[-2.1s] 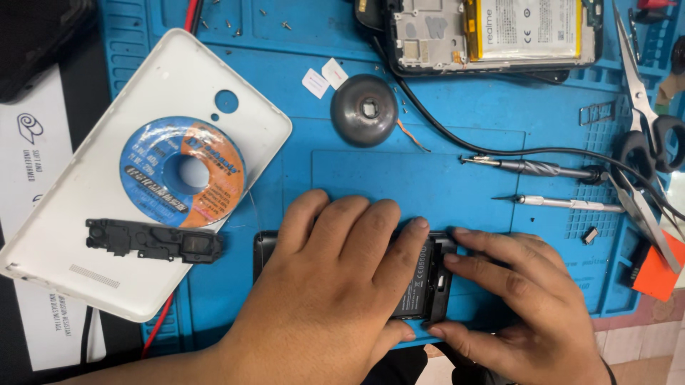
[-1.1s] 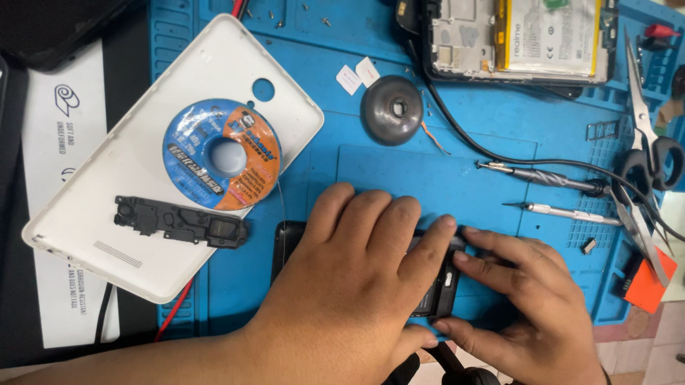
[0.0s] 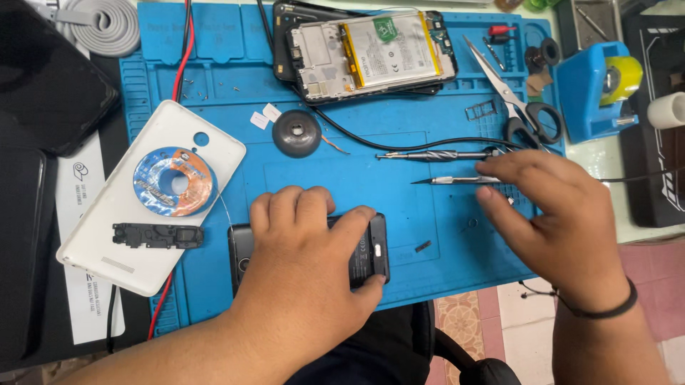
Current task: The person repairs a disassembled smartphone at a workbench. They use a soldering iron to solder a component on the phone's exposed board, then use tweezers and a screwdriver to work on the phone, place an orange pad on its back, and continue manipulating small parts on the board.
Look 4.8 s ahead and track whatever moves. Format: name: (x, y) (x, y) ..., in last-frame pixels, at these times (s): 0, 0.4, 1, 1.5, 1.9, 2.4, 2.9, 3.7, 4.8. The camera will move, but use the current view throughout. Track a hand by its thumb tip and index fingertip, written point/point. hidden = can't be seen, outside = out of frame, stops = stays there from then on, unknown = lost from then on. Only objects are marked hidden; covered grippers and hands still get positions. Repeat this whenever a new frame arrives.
precision screwdriver: (439, 155) (431, 158) (468, 246) (436, 251) (431, 251) (435, 258) (436, 263) (427, 242) (396, 239)
left hand: (381, 282)/(371, 215) (376, 257)/(359, 211) (388, 295)/(353, 185) (368, 283)/(329, 182) (359, 276)/(323, 184) (361, 284)/(333, 202) (364, 289)/(341, 219) (387, 284)/(375, 228) (382, 284)/(369, 229)
right hand: (481, 191)/(484, 166) (450, 173)/(449, 153) (472, 267)/(485, 238) (446, 271)/(453, 245) (445, 274)/(450, 244) (451, 275)/(452, 248) (454, 279)/(449, 255) (468, 263)/(450, 241) (421, 262)/(435, 246)

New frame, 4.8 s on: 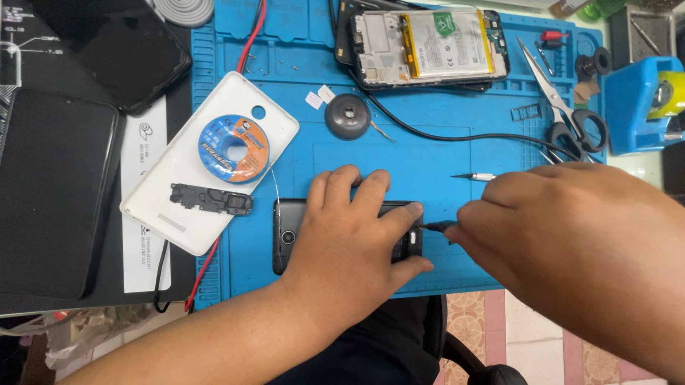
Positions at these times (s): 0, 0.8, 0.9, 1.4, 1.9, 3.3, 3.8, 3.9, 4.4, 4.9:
precision screwdriver: (441, 227) (431, 227) (420, 226) (424, 225) (426, 227) (401, 172) stops
orange phone battery: (675, 246) (675, 246) (675, 246) (675, 246) (675, 246) (675, 246) (675, 246) (675, 246) (633, 241) (637, 273)
left hand: (423, 270)/(416, 213) (418, 271)/(414, 210) (417, 270)/(414, 209) (415, 270)/(409, 210) (415, 271)/(405, 206) (284, 373)/(272, 360) (287, 351)/(262, 329) (288, 346)/(263, 321) (285, 331)/(259, 290) (310, 296)/(276, 235)
right hand: (467, 251)/(483, 236) (442, 257)/(470, 231) (443, 255)/(475, 231) (450, 254)/(476, 230) (442, 252)/(466, 231) (294, 275)/(302, 259) (573, 165)/(584, 145) (590, 196)/(607, 172) (587, 268)/(626, 217) (565, 267)/(603, 227)

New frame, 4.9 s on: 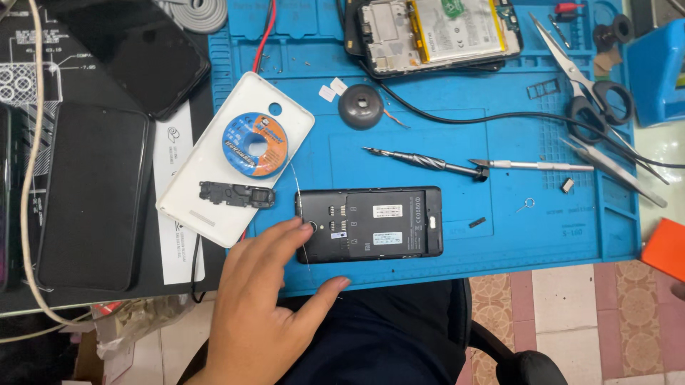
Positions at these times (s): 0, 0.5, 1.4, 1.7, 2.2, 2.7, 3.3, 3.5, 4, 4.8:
black smartphone with open back: (369, 225) (367, 224) (363, 215) (360, 217) (361, 224) (379, 213) (338, 223) (336, 225) (340, 225) (334, 249)
black plastic phone end cover: (433, 221) hidden hidden hidden hidden hidden (424, 199) (410, 186) (411, 203) (414, 232)
orange phone battery: (668, 249) (418, 237) (356, 206) (359, 212) (358, 225) (391, 229) (366, 218) (367, 218) (378, 228) (467, 89)
left hand: (339, 284)/(304, 228) (328, 273)/(294, 217) (325, 264)/(297, 210) (318, 268)/(293, 216) (316, 282)/(288, 234) (340, 301)/(277, 218) (304, 259)/(292, 225) (317, 269)/(294, 242) (320, 265)/(298, 230) (298, 282)/(285, 223)
right hand: (593, 249)/(633, 206) (448, 273)/(452, 205) (382, 249)/(387, 195) (376, 265)/(380, 205) (386, 271)/(362, 190) (394, 272)/(401, 174) (420, 249)/(429, 211) (413, 249)/(412, 212) (412, 239)/(432, 232) (445, 98)/(454, 85)

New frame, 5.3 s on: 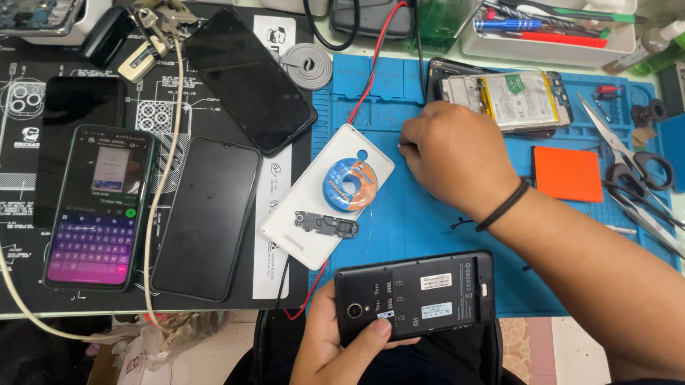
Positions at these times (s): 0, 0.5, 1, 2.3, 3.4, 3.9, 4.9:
black smartphone with open back: (415, 297) (411, 293) (396, 273) (427, 273) (433, 276) (398, 286) (392, 295)
black plastic phone end cover: (485, 289) (480, 283) hidden (480, 238) (497, 252) (468, 256) (463, 268)
small white SIM card: (400, 144) (408, 201) (417, 272) (427, 285) (416, 299) (372, 306) (364, 315)
small white SIM card: (415, 142) (415, 142) (415, 142) (415, 142) (415, 142) (415, 142) (391, 150)
left hand: (380, 322)/(369, 275) (376, 318)/(362, 266) (385, 302)/(364, 256) (418, 316)/(390, 268) (414, 316)/(389, 274) (374, 321)/(339, 262) (369, 331)/(337, 277)
right hand: (407, 148)/(413, 144) (409, 144)/(407, 141) (431, 275)/(424, 266) (434, 287)/(438, 268) (433, 322)/(439, 283) (421, 143)/(428, 137) (412, 168)/(394, 156)

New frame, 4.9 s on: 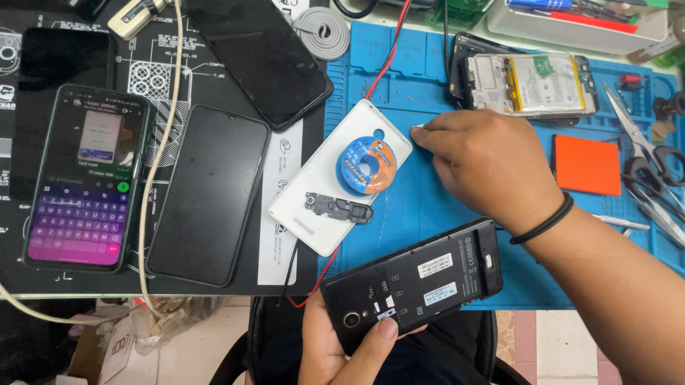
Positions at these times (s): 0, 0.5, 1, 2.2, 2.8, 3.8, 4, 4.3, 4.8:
black smartphone with open back: (412, 284) (409, 284) (406, 277) (430, 267) (433, 266) (446, 266) (451, 273) (454, 280) (460, 283)
black plastic phone end cover: (490, 259) (487, 258) (484, 254) hidden hidden (505, 238) (520, 249) (521, 257) hidden
small white SIM card: (383, 305) (378, 303) (374, 297) (416, 284) (421, 283) (425, 288) (427, 293) (429, 299) (435, 300)
small white SIM card: (416, 130) (419, 129) (417, 135) (428, 266) (430, 267) (436, 267) (439, 273) (444, 277) (450, 275)
left hand: (388, 321)/(353, 264) (383, 320)/(353, 269) (377, 314)/(348, 257) (424, 302)/(397, 257) (428, 303)/(397, 259) (433, 309)/(406, 262) (429, 314)/(402, 261) (436, 318)/(406, 264) (441, 321)/(416, 268)
right hand: (437, 151)/(418, 138) (428, 133)/(424, 122) (427, 133)/(428, 125) (438, 270)/(437, 262) (435, 270)/(441, 261) (446, 286)/(452, 262) (448, 287)/(462, 265) (446, 280)/(469, 259) (455, 290)/(467, 267)

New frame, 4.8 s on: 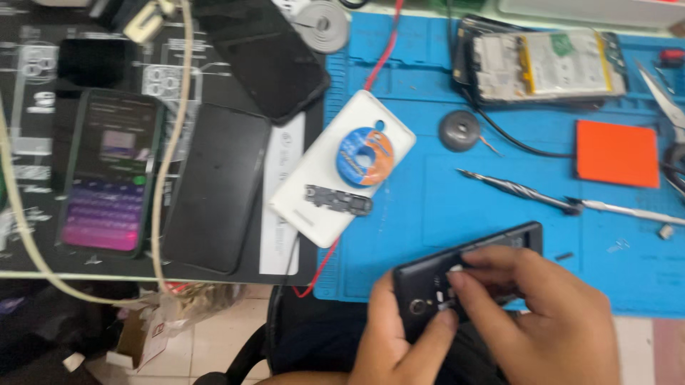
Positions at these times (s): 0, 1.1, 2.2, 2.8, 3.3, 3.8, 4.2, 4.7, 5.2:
black smartphone with open back: (469, 278) (484, 251) (476, 255) (464, 244) (464, 246) (467, 245) (466, 243) (466, 240) (461, 239)
orange phone battery: (616, 154) (616, 154) (616, 154) (616, 154) (626, 137) (510, 259) (497, 249) (489, 244) (484, 241)
small white SIM card: (442, 295) hidden (444, 250) (433, 240) (432, 242) (437, 242) (436, 242) (435, 239) (431, 237)
small white SIM card: (456, 269) (477, 249) (446, 236) (435, 225) (434, 228) (438, 228) (439, 227) (437, 225) (433, 224)
left hand: (447, 318)/(422, 262) (450, 286)/(425, 251) (418, 325)/(376, 246) (431, 321)/(423, 274) (434, 343)/(430, 277) (429, 342)/(436, 273) (432, 340)/(434, 271) (442, 328)/(454, 267) (435, 325)/(451, 267)
right hand: (462, 285)/(475, 261) (479, 269)/(491, 240) (487, 302)/(507, 216) (626, 172)/(668, 157) (630, 143)/outside (543, 255)/(554, 228) (520, 246)/(550, 221) (507, 245)/(532, 219) (479, 287)/(518, 236)

